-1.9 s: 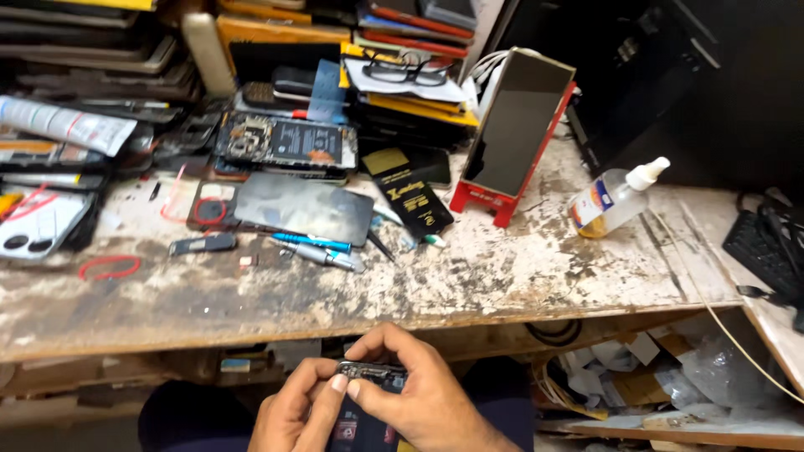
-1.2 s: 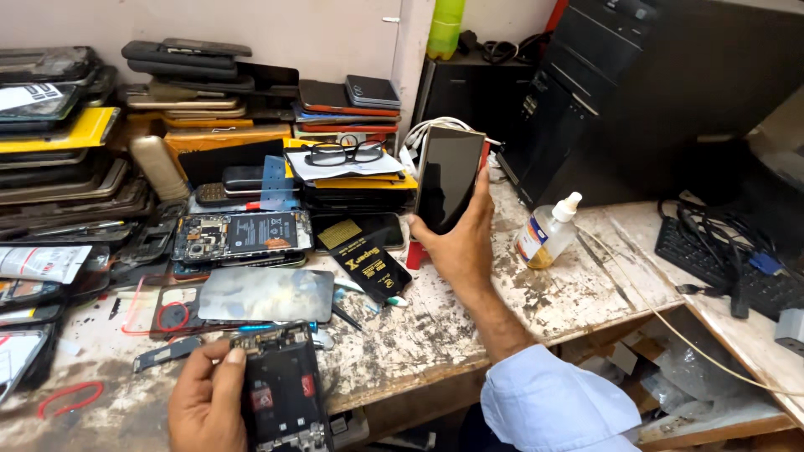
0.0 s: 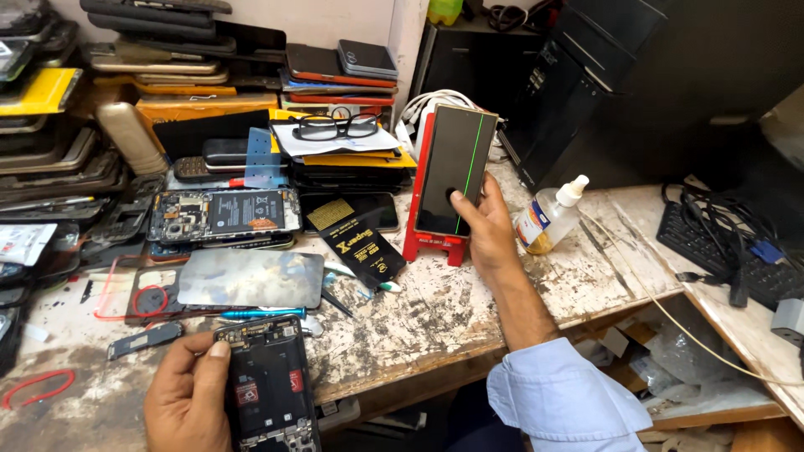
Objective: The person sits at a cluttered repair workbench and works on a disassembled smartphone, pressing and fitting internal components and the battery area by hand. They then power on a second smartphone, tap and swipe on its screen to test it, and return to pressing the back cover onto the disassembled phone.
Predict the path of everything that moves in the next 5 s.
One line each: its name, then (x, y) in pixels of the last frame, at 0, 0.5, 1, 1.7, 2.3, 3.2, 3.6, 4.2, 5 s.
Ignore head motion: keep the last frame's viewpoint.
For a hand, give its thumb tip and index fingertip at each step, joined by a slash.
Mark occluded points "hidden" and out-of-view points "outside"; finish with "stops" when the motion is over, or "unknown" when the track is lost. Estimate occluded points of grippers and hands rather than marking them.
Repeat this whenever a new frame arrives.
disassembled black smartphone with red stickers: (271, 399) (278, 402) (286, 399) (286, 400) (285, 400) (286, 398) (281, 398) (286, 395) (289, 396)
left hand: (219, 348)/(226, 338) (228, 347)/(235, 335) (236, 344)/(243, 334) (238, 344)/(247, 333) (238, 345)/(245, 332) (236, 347)/(242, 336) (234, 349)/(239, 335) (238, 344)/(247, 334) (240, 345)/(249, 335)
right hand: (455, 194)/(462, 166) (450, 200)/(465, 167) (477, 159)/(470, 155) (466, 199)/(464, 173) (480, 182)/(470, 169) (484, 177)/(473, 160) (484, 193)/(485, 163) (478, 207)/(465, 185) (486, 200)/(495, 162)

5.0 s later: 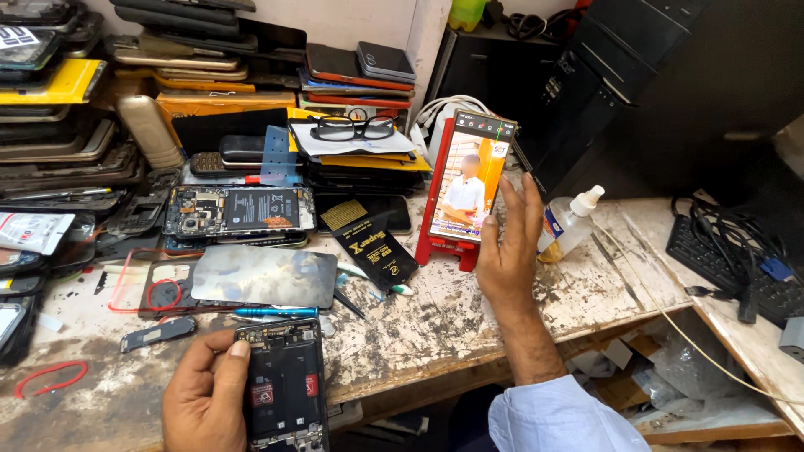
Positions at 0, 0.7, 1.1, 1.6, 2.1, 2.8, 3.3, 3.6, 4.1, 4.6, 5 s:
disassembled black smartphone with red stickers: (285, 404) (286, 407) (291, 405) (294, 405) (288, 409) (280, 412) (278, 421) (264, 445) (260, 427) (267, 412) (289, 408)
left hand: (238, 350)/(247, 340) (238, 354)/(246, 340) (245, 350)/(253, 337) (251, 348)/(259, 340) (247, 349)/(254, 340) (234, 353)/(243, 340) (229, 363)/(236, 351) (214, 401)/(216, 392) (217, 381)/(215, 375) (227, 370)/(228, 364) (248, 351)/(254, 342)
right hand: (491, 217)/(502, 181) (492, 224)/(476, 206) (498, 219)/(500, 178) (500, 224)/(500, 187) (501, 225)/(507, 191) (503, 229)/(493, 208) (402, 439)/(388, 427) (471, 329)/(477, 299) (436, 262)/(475, 208) (443, 260)/(493, 206) (462, 257)/(502, 218)

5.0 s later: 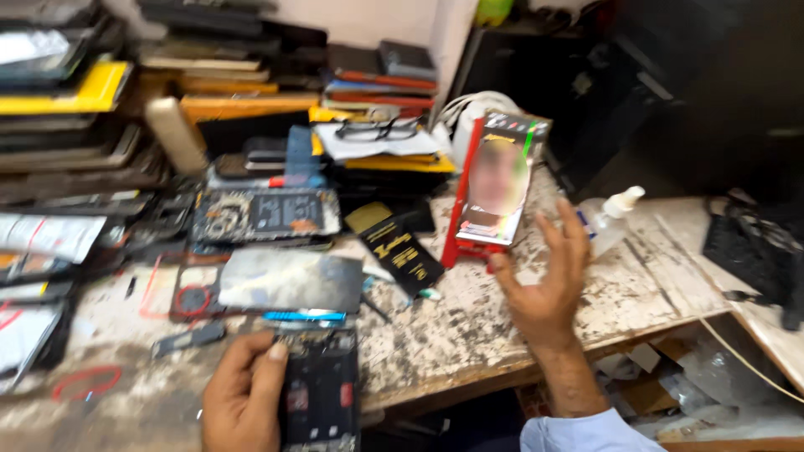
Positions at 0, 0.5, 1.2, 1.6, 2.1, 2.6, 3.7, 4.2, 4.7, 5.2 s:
disassembled black smartphone with red stickers: (319, 408) (345, 414) (345, 416) (341, 418) (343, 413) (341, 416) (338, 416) (339, 414) (338, 417) (332, 413)
left hand: (277, 352)/(283, 342) (307, 353)/(318, 343) (307, 364)/(316, 353) (304, 361)/(311, 349) (304, 363)/(309, 350) (301, 366)/(308, 353) (300, 366)/(303, 354) (301, 363)/(304, 350) (298, 367)/(303, 354) (290, 366)/(292, 354)
right hand: (491, 257)/(534, 217) (398, 339)/(387, 296) (387, 353)/(380, 307) (396, 341)/(391, 302) (487, 242)/(507, 210) (480, 242)/(524, 181) (475, 253)/(498, 216) (473, 265)/(495, 235) (456, 281)/(466, 245) (483, 261)/(515, 251)

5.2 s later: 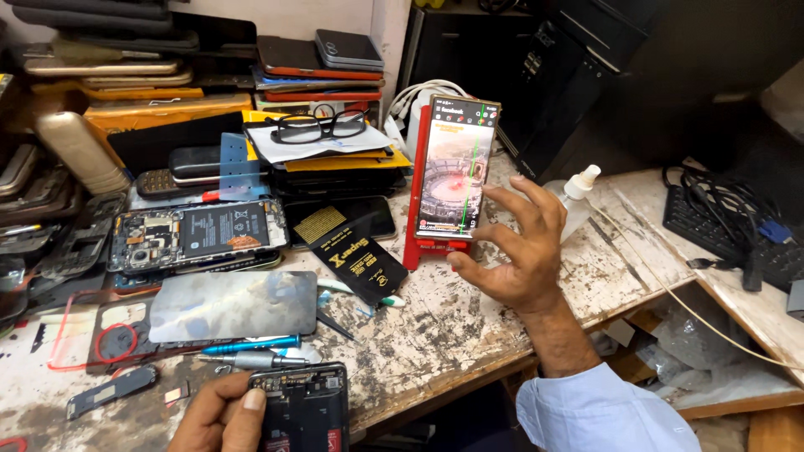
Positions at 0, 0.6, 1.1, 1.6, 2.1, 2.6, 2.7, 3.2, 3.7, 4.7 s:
left hand: (253, 395)/(254, 380) (251, 397)/(253, 385) (251, 395)/(254, 383) (251, 394)/(255, 381) (249, 397)/(253, 383) (247, 396)/(252, 384) (248, 397)/(251, 385) (253, 392)/(256, 379) (253, 391)/(255, 379) (272, 377)/(285, 370)
right hand: (446, 257)/(478, 243) (438, 254)/(466, 200) (433, 257)/(470, 179) (460, 238)/(478, 184) (458, 233)/(480, 182) (490, 221)/(493, 181) (493, 221)/(491, 183) (483, 228)/(457, 212) (492, 218)/(492, 174) (354, 372)/(347, 324)

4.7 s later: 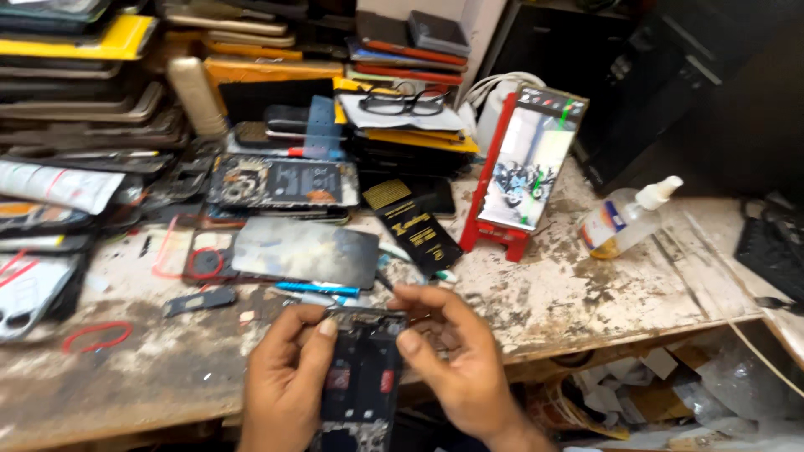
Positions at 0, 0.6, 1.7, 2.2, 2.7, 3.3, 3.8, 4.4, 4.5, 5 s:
disassembled black smartphone with red stickers: (361, 392) (364, 390) (368, 390) (361, 389) (362, 389) (364, 387) (361, 387) (359, 385) (365, 384) (378, 383)
left hand: (329, 326)/(340, 323) (340, 324)/(344, 320) (346, 328)/(348, 327) (339, 317)/(345, 324) (342, 322)/(345, 323) (346, 322)/(349, 323) (346, 317)/(346, 324) (345, 312)/(344, 317) (349, 321)/(353, 319) (364, 331)/(364, 325)
right hand: (406, 336)/(404, 292) (383, 335)/(375, 297) (377, 329)/(371, 307) (383, 337)/(370, 296) (385, 316)/(368, 303) (383, 316)/(369, 304) (383, 326)/(369, 301) (378, 317)/(362, 296) (376, 313)/(363, 295) (371, 317)/(368, 306)

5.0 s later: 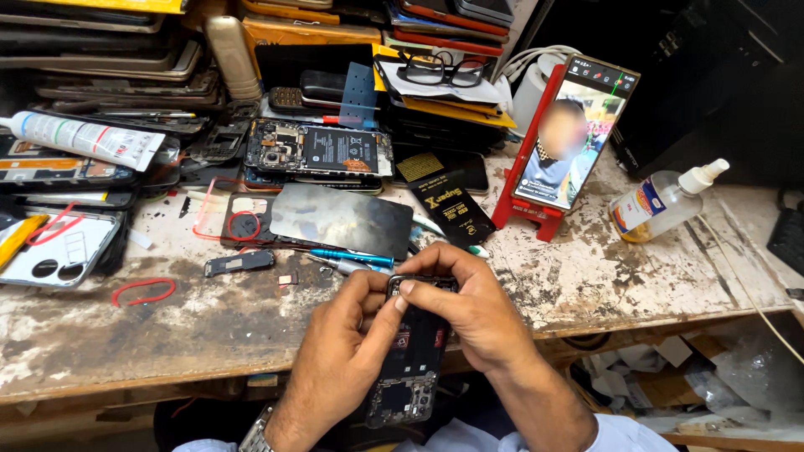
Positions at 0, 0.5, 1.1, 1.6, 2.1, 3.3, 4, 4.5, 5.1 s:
left hand: (401, 299)/(399, 295) (405, 305)/(406, 289) (411, 307)/(407, 278) (406, 302)/(408, 279) (404, 303)/(407, 281) (399, 301)/(403, 276) (393, 299)/(401, 284) (387, 291)/(391, 287) (390, 294)/(389, 292)

